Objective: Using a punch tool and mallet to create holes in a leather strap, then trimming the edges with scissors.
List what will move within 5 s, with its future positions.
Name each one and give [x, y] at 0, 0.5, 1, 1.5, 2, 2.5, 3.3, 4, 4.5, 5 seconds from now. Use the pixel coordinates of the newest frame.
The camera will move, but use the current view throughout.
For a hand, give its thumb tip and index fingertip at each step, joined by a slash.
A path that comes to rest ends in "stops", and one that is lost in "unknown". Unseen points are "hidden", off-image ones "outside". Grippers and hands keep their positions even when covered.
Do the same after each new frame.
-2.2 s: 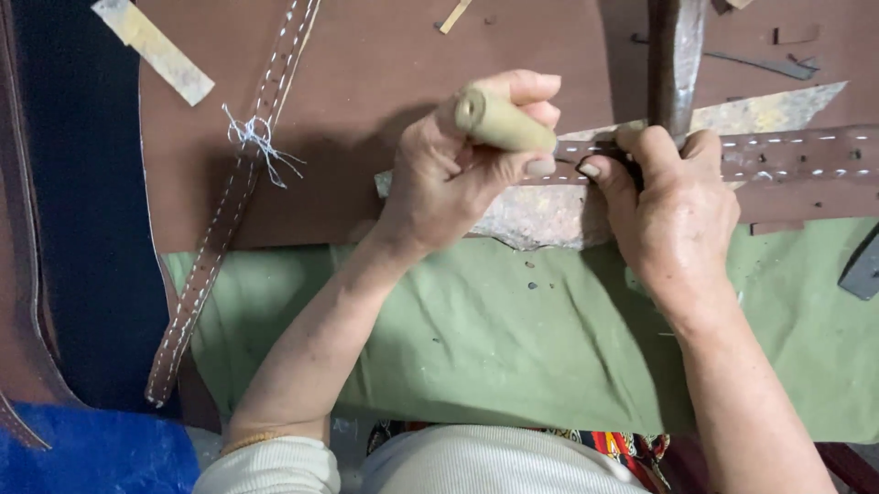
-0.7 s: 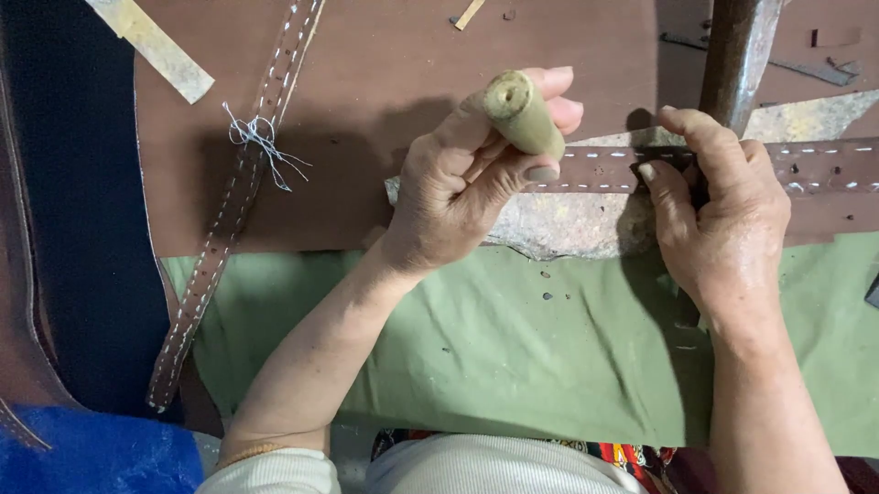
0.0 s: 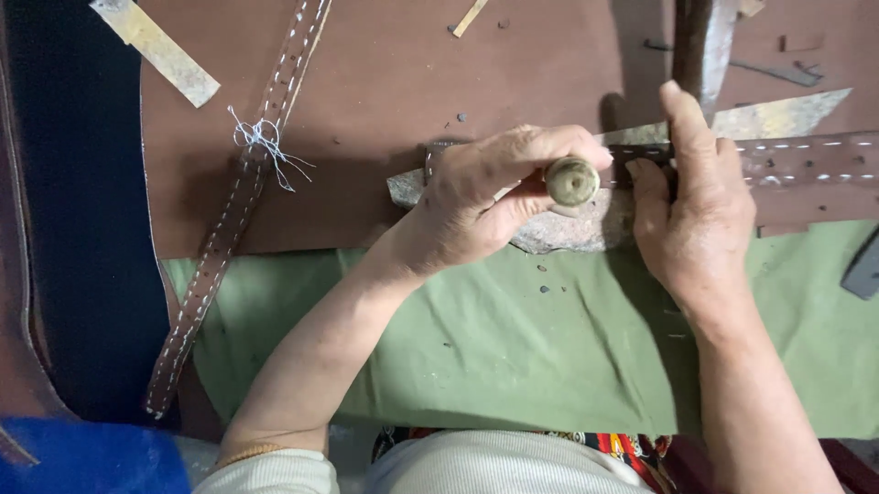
awl punch with pale wooden handle: [571, 181] [599, 160] [585, 163] [599, 158] [573, 140] [551, 126] [483, 121] [528, 182] [593, 228] [565, 190]
dark wooden mallet tool with metal shank: [694, 110] outside [663, 158] [700, 230] [670, 112] [669, 109] [675, 121] [674, 124] [686, 109] [610, 189]
brown leather strap with white stitching and punched holes: [769, 162] [791, 193] [872, 205] [815, 186] [780, 151] [773, 143] [757, 147] [757, 149] [782, 147] [822, 151]
left hand: [580, 194]/[593, 157] [591, 198]/[613, 139] [595, 192]/[602, 148] [581, 201]/[626, 131] [599, 166]/[577, 107] [585, 148]/[586, 97] [503, 153]/[500, 100] [549, 190]/[569, 144] [586, 218]/[635, 185] [565, 200]/[581, 183]
right hand: [645, 169]/[672, 96] outside [728, 266]/[766, 151] [709, 264]/[738, 251] [597, 184]/[625, 139] [593, 181]/[625, 135] [592, 181]/[625, 136] [591, 181]/[627, 137] [610, 171]/[654, 107] [682, 306]/[730, 198]

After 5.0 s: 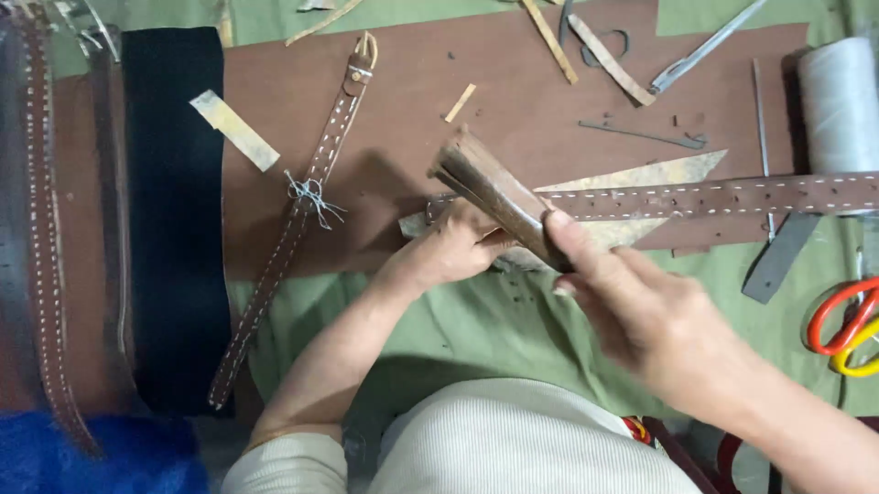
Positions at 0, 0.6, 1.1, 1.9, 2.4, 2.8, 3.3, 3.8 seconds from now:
awl punch with pale wooden handle: [518, 227] [500, 201] [508, 172] [469, 166] [478, 177] [472, 178] [472, 201] [465, 199]
dark wooden mallet tool with metal shank: [533, 228] [620, 168] [592, 162] stops
brown leather strap with white stitching and punched holes: [673, 200] [663, 194] [650, 195] stops
left hand: [524, 232]/[534, 221] [522, 223]/[509, 186] [489, 168]/[457, 129] [494, 192]/[470, 152] [511, 196]/[479, 165] [511, 192]/[479, 161] [502, 203]/[498, 175] [497, 203]/[486, 184]
right hand: [584, 296]/[583, 233] [591, 205]/[584, 186] [537, 213]/[562, 191] [553, 212]/[565, 191] [565, 208]/[565, 188] stops

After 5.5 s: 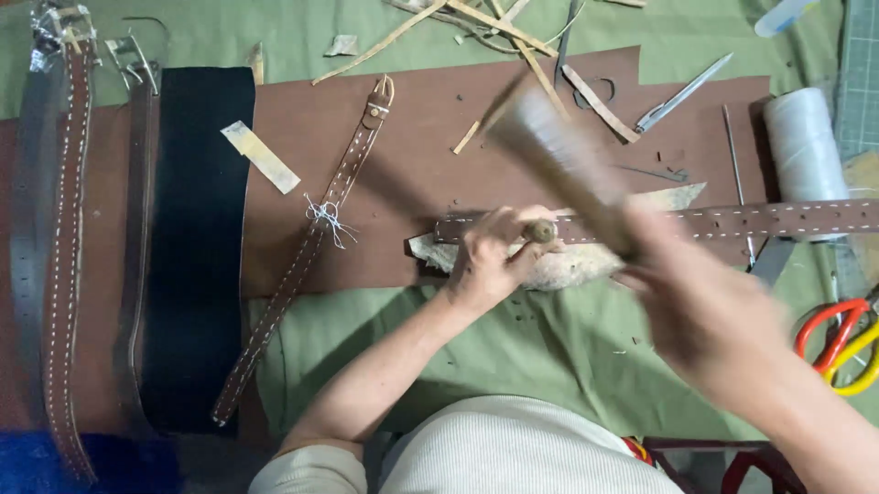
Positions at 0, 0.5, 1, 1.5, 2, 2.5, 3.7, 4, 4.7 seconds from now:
awl punch with pale wooden handle: [540, 231] [519, 221] [497, 208] [425, 190] [468, 209] [469, 212] [511, 235] [516, 227] [461, 185]
dark wooden mallet tool with metal shank: [599, 206] [598, 176] [575, 180] [574, 182] [576, 184] [575, 186] [544, 205] [616, 175] [583, 173]
brown leather strap with white stitching and punched holes: [687, 224] [671, 220] [642, 213] [641, 210] [640, 209] [640, 208] [678, 228] [654, 211] [638, 201]
left hand: [553, 237]/[544, 220] [533, 233]/[538, 197] [536, 219]/[503, 200] [459, 194]/[437, 181] [496, 219]/[480, 196] [506, 223]/[487, 202] [530, 237]/[520, 212] [526, 233]/[532, 203] [497, 196]/[469, 179]
right hand: [657, 270]/[668, 236] [598, 234]/[596, 196] [535, 237]/[550, 212] [533, 234]/[551, 213] [533, 232]/[551, 212] [532, 233]/[551, 212] [605, 271]/[589, 210] [597, 223]/[590, 195] [550, 222]/[557, 201]

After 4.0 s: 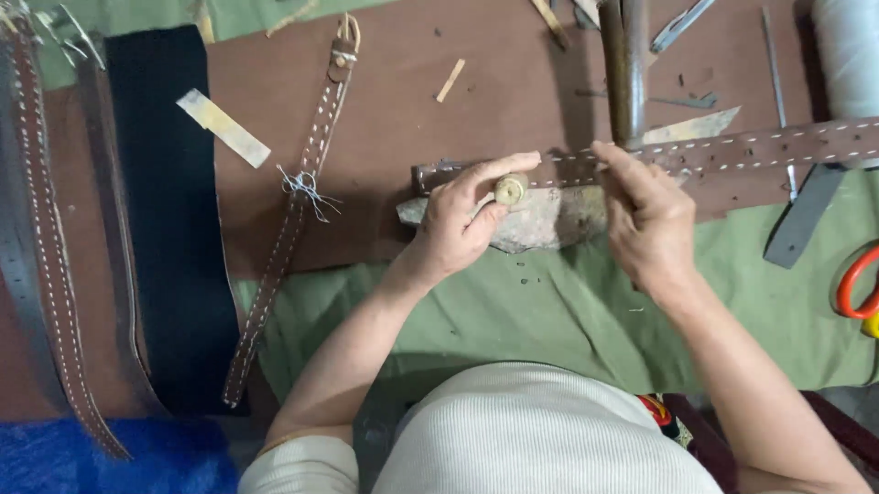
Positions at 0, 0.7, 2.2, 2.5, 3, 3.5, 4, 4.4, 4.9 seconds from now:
awl punch with pale wooden handle: [510, 189] [447, 143] [472, 168] [488, 169] [497, 187] [502, 159] [482, 166] [460, 160] [466, 159]
dark wooden mallet tool with metal shank: [628, 117] [591, 117] [588, 118] [590, 114] [510, 153] [609, 81] [576, 115] [578, 122] [579, 124]
brown leather strap with white stitching and punched holes: [673, 159] [656, 146] [659, 146] [664, 147] [693, 164] [713, 170] [653, 150] stops
left hand: [521, 195]/[526, 160] [488, 153]/[456, 136] [506, 172]/[491, 148] [515, 173]/[503, 159] [509, 192]/[503, 189] [523, 181]/[521, 150] [523, 174]/[490, 152] [502, 167]/[468, 128] [507, 170]/[479, 136]
right hand: [606, 176]/[597, 143] [553, 177]/[560, 153] [553, 175]/[560, 151] [556, 178]/[558, 152] [623, 264]/[564, 177] [624, 185]/[611, 134] [549, 179]/[551, 153] stops

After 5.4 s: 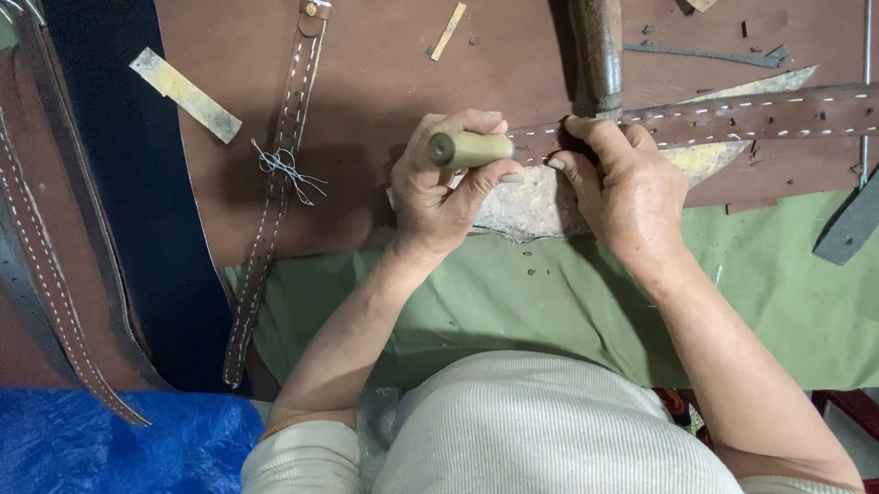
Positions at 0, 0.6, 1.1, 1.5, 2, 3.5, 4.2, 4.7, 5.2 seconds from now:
awl punch with pale wooden handle: [472, 148] [527, 153] [533, 161] [536, 156] [493, 138] [458, 123] [485, 146] [519, 154] [524, 157]
dark wooden mallet tool with metal shank: [604, 93] [626, 56] [550, 105] [619, 68] [596, 90] [601, 89] [602, 89] [642, 103] [542, 112]
brown leather strap with white stitching and punched holes: [694, 123] [782, 148] [743, 163] [741, 162] [686, 126] [685, 123] [685, 122] [696, 148] [728, 144]
left hand: [516, 160]/[489, 121] [548, 174]/[548, 131] [547, 175]/[552, 139] [540, 178]/[557, 123] [545, 151]/[494, 128] [497, 150]/[453, 109] [531, 138]/[507, 123] [553, 153]/[530, 137] [549, 165]/[525, 149]
right hand: [560, 156]/[570, 124] [656, 190]/[679, 83] [711, 265]/[673, 174] [612, 143]/[594, 113] [568, 147]/[568, 122] [561, 147]/[569, 122] [561, 145]/[570, 122] [667, 223]/[741, 82] [606, 212]/[608, 149]

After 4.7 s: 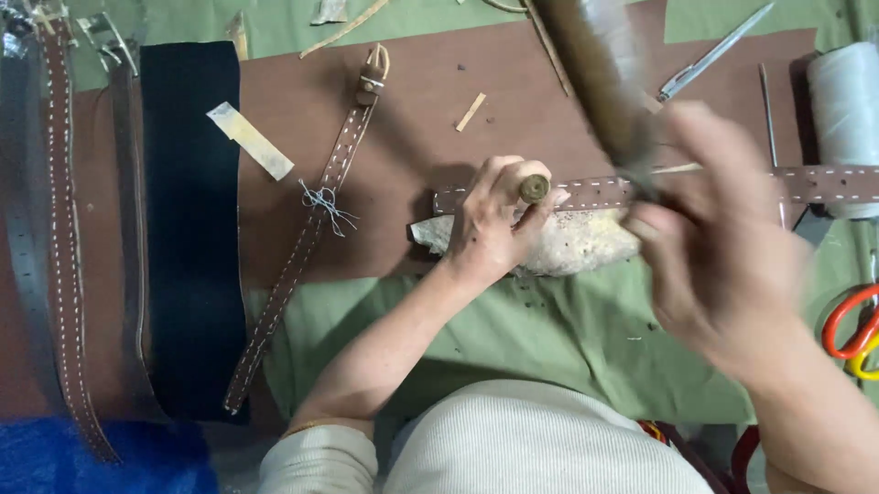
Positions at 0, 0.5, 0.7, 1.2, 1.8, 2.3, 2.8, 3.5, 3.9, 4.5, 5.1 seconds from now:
awl punch with pale wooden handle: [533, 189] [534, 195] [520, 184] [513, 180] [492, 146] [505, 147] [481, 212] [474, 221] [495, 233] [514, 244] [484, 223]
dark wooden mallet tool with metal shank: [625, 144] [556, 155] [648, 114] [591, 154] [581, 140] [604, 134] [580, 191] [569, 179] stops
brown leather strap with white stitching and punched holes: [659, 188] [680, 189] [631, 189] [665, 181] [664, 172] [660, 162] [645, 204] [648, 203] [647, 202] [646, 206] [654, 208]
left hand: [558, 190]/[542, 177] [553, 202]/[535, 189] [547, 201]/[547, 163] [534, 192]/[538, 161] [523, 162]/[493, 131] [545, 170]/[514, 128] [509, 218]/[494, 185] [512, 232]/[487, 211] [524, 240]/[512, 210] [543, 246]/[535, 221] [509, 233]/[506, 198]
right hand: [644, 220]/[681, 133] [599, 231]/[603, 176] [655, 196]/[646, 135] [570, 210]/[569, 188] [574, 196]/[563, 180] [584, 185]/[579, 177] [567, 243]/[566, 233] [539, 232]/[555, 215] stops

